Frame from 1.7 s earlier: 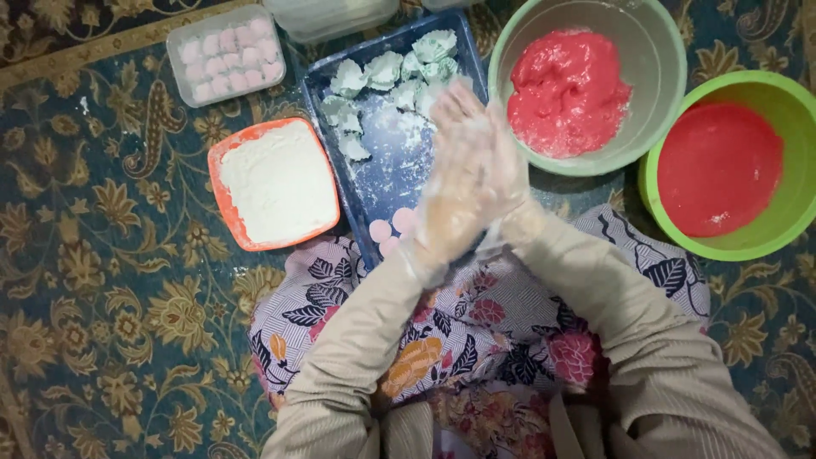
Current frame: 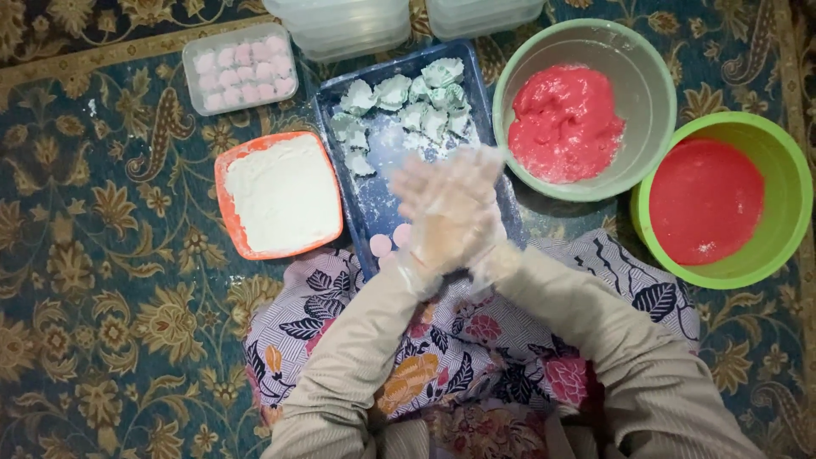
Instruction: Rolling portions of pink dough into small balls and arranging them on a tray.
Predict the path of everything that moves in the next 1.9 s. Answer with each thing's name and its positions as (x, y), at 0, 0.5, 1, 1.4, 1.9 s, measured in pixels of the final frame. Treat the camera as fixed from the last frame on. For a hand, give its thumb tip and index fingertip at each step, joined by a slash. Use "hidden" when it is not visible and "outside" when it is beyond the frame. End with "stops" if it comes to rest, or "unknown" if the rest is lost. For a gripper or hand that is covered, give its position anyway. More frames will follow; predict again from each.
left hand: (480, 194)/(491, 158) (456, 188)/(474, 135) (375, 227)/(397, 150) (425, 169)/(447, 139) (405, 199)/(409, 161)
right hand: (478, 147)/(425, 129) (486, 147)/(447, 118) (413, 217)/(398, 171) (435, 164)/(433, 121) (410, 192)/(396, 162)

